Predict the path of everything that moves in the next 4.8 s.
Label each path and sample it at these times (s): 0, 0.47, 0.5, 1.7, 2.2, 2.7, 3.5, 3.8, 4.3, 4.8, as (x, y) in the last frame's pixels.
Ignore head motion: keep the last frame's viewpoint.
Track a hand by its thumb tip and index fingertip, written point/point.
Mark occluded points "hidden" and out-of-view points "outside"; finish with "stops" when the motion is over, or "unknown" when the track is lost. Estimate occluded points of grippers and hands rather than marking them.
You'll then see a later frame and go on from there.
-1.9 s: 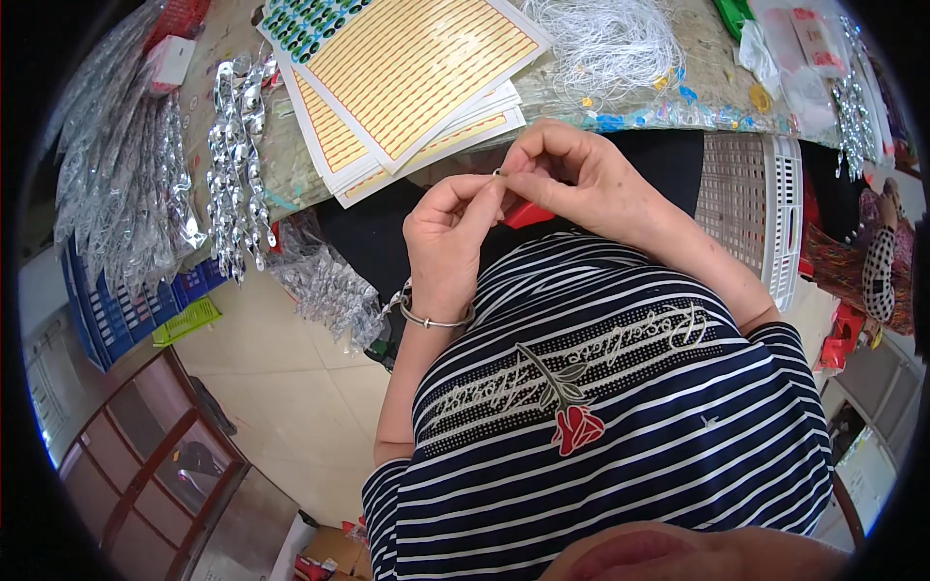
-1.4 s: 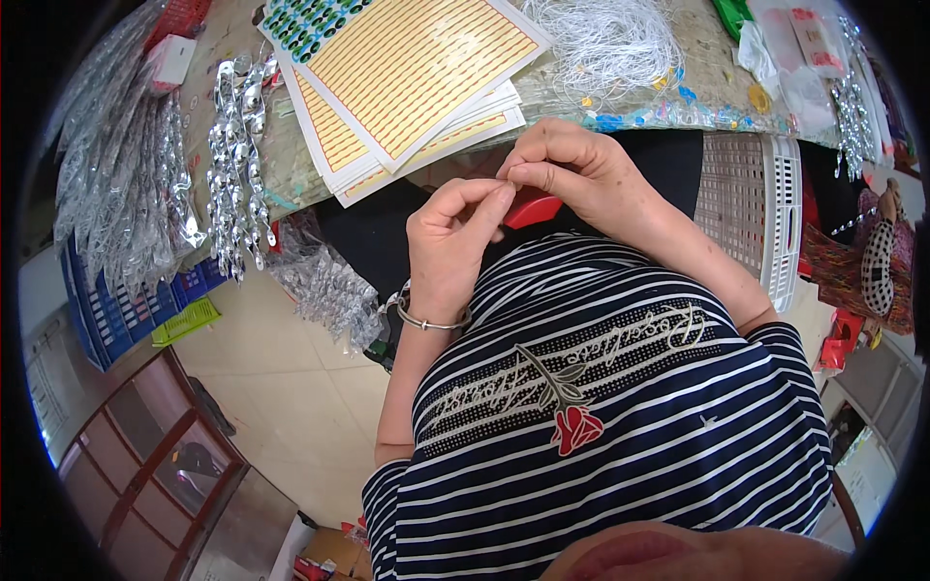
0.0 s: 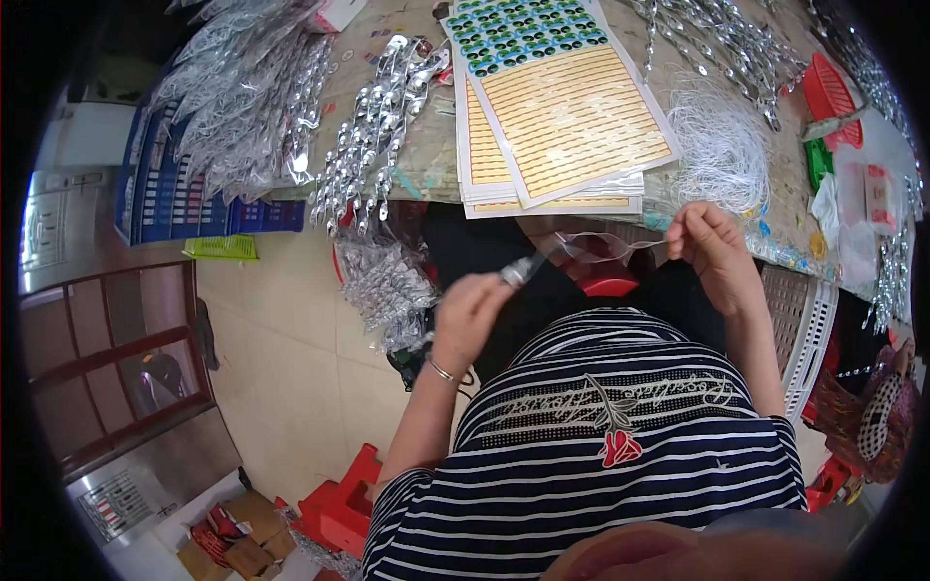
silver spiral rod: (511, 275) (335, 105) (341, 101) (361, 99) hidden hidden hidden hidden hidden hidden
silver spiral rod: hidden (657, 40) (657, 40) (645, 1) (713, 91) (666, 108) (562, 169) (554, 121) (601, 253) (590, 234)
thin white string: (610, 247) (361, 50) (361, 50) hidden hidden hidden hidden hidden hidden hidden
left hand: (501, 287)/(500, 278) (339, 126)/(338, 108) (343, 125)/(342, 105) (383, 111)/(360, 86) (404, 127)/(350, 109) (353, 203)/(336, 211) (574, 138)/(541, 94) (568, 149)/(565, 124) (597, 269)/(602, 244) (593, 253)/(596, 236)
right hand: (694, 213)/(683, 219) (667, 248)/(656, 251) (667, 249)/(656, 251) (693, 76)/(691, 83) (736, 181)/(718, 165) (707, 225)/(692, 203) (626, 282)/(607, 254) (743, 220)/(742, 209) (773, 176)/(777, 177) (749, 195)/(745, 195)

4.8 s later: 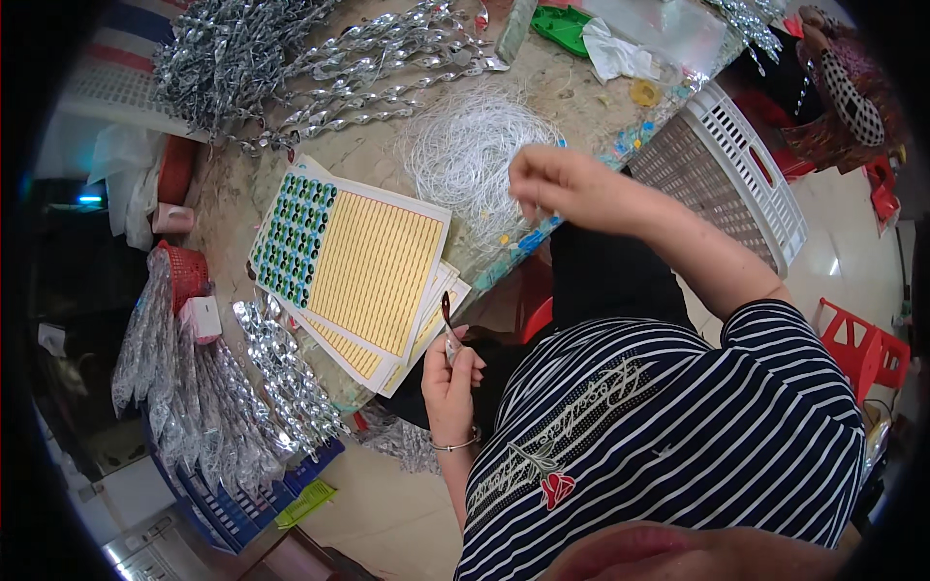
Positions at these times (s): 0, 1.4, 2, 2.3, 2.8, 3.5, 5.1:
silver spiral rod: (452, 343) (443, 361) (454, 371) (445, 385) (475, 365) (438, 356) (439, 332)
thin white string: hidden hidden (486, 362) (491, 362) (485, 346) (475, 320) (461, 312)
left hand: (467, 351)/(462, 333) (477, 354)/(469, 340) (484, 366)/(482, 360) (473, 378)/(475, 373) (499, 369)/(498, 366) (458, 350)/(459, 342) (464, 350)/(431, 313)
right hand: (517, 177)/(519, 176) (473, 346)/(481, 338) (485, 357)/(494, 345) (509, 349)/(515, 337) (517, 351)/(507, 338) (501, 304)/(500, 299) (465, 322)/(469, 319)

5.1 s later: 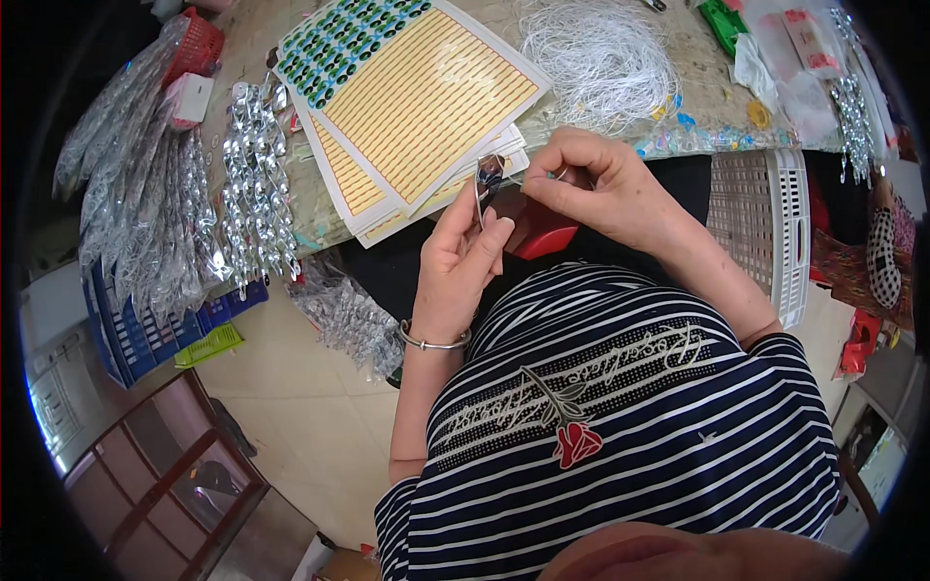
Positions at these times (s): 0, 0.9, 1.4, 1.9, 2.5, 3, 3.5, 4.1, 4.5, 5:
silver spiral rod: (484, 192) (481, 196) (485, 196) (484, 197) (492, 203) (506, 210) (510, 230) (478, 263) (459, 283) hidden
thin white string: (535, 179) (520, 189) (520, 185) (525, 185) (518, 182) (528, 184) (525, 201) (512, 218) (528, 243) (525, 215)
left hand: (507, 224)/(482, 169) (500, 223)/(482, 176) (503, 232)/(483, 182) (502, 231)/(489, 188) (513, 238)/(493, 187) (524, 249)/(504, 184) (515, 263)/(508, 207) (501, 228)/(508, 213) (448, 266)/(463, 255) (510, 230)/(524, 219)
right hand: (534, 191)/(538, 190) (544, 200)/(545, 198) (544, 195)/(546, 194) (546, 188)/(548, 190) (538, 192)/(541, 187) (534, 193)/(536, 185) (524, 175)/(518, 183) (518, 202)/(512, 205) (602, 216)/(600, 212) (540, 207)/(538, 204)

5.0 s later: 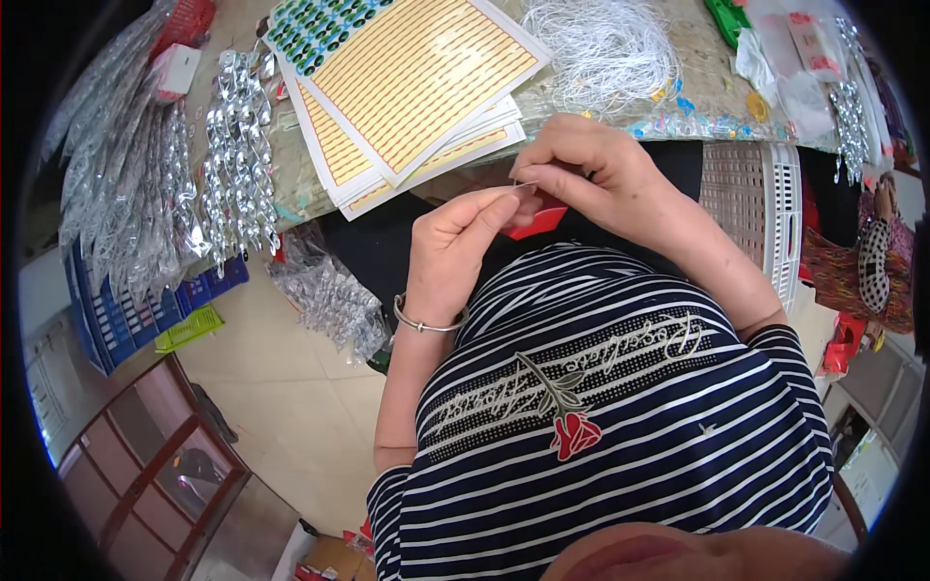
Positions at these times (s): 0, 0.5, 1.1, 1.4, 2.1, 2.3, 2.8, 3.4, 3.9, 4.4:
left hand: (504, 200)/(519, 189) (503, 203)/(522, 201) (498, 200)/(522, 199) (503, 203)/(525, 204) (510, 208)/(529, 206) (518, 216)/(534, 212) (510, 190)/(518, 179) (507, 198)/(516, 195) (516, 210)/(524, 205) (493, 208)/(494, 196)
right hand: (537, 175)/(535, 172) (538, 148)/(532, 150) (539, 137)/(527, 148) (545, 133)/(532, 149) (526, 182)/(513, 177) (524, 175)/(517, 175) (529, 164)/(520, 167) (543, 180)/(522, 168) (536, 186)/(532, 185) (566, 154)/(566, 172)

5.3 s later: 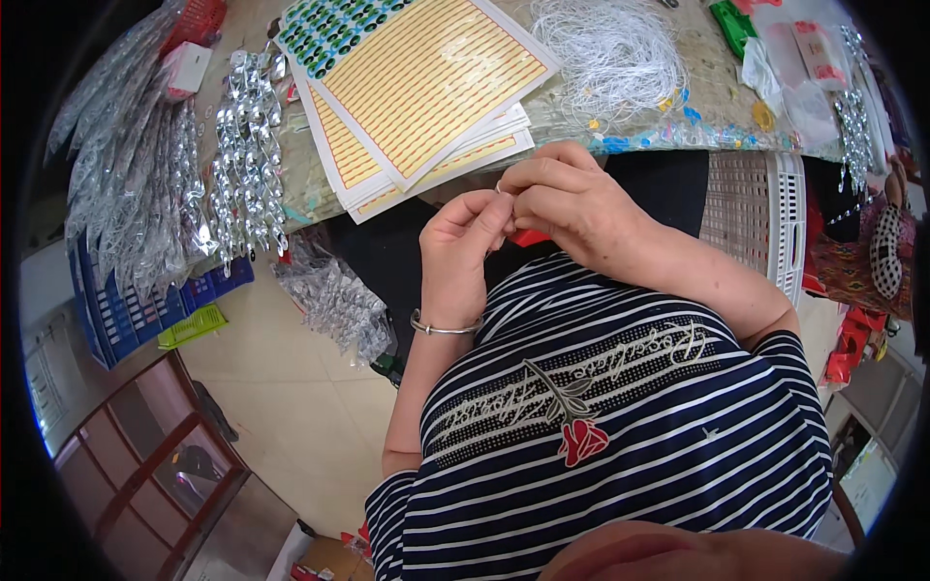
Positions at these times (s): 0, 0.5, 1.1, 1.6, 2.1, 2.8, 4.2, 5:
thin white string: (500, 187) (505, 192) (516, 195) (504, 188) (507, 195) (510, 198) (516, 198) hidden
left hand: (501, 204)/(509, 199) (502, 203)/(507, 202) (512, 211)/(515, 210) (509, 208)/(509, 203) (512, 215)/(511, 208) (504, 209)/(510, 204) (514, 212)/(516, 208) (521, 233)/(522, 231)
right hand: (527, 226)/(520, 212) (533, 202)/(532, 199) (525, 177)/(524, 182) (533, 198)/(529, 188) (532, 203)/(528, 192) (528, 206)/(525, 209) (535, 195)/(529, 198) (545, 201)/(547, 216)

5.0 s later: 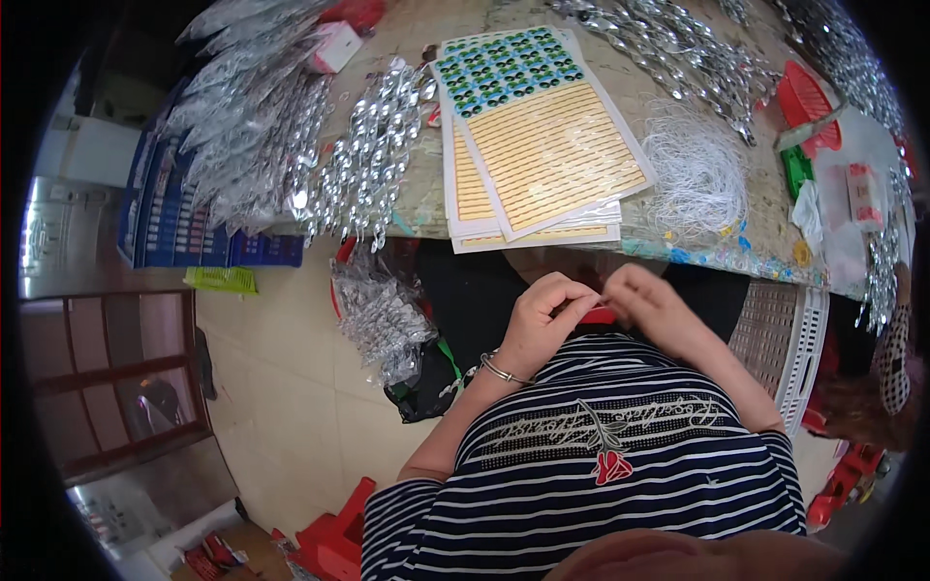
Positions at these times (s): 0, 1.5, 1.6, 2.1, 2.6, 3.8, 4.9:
silver spiral rod: (462, 381) (382, 224) (357, 201) (356, 142) hidden hidden hidden
silver spiral rod: hidden hidden hidden hidden (636, 58) (530, 210) (561, 274)
left hand: (589, 304)/(590, 303) (389, 249)/(395, 251) (367, 229)/(369, 232) (353, 156)/(344, 139) (435, 253)/(436, 234) (528, 224)/(541, 215) (561, 287)/(570, 286)
right hand: (615, 283)/(612, 296) (645, 247)/(639, 259) (639, 255)/(635, 268) (648, 250)/(643, 254) (664, 79)/(671, 73) (669, 207)/(665, 199) (717, 185)/(714, 188)

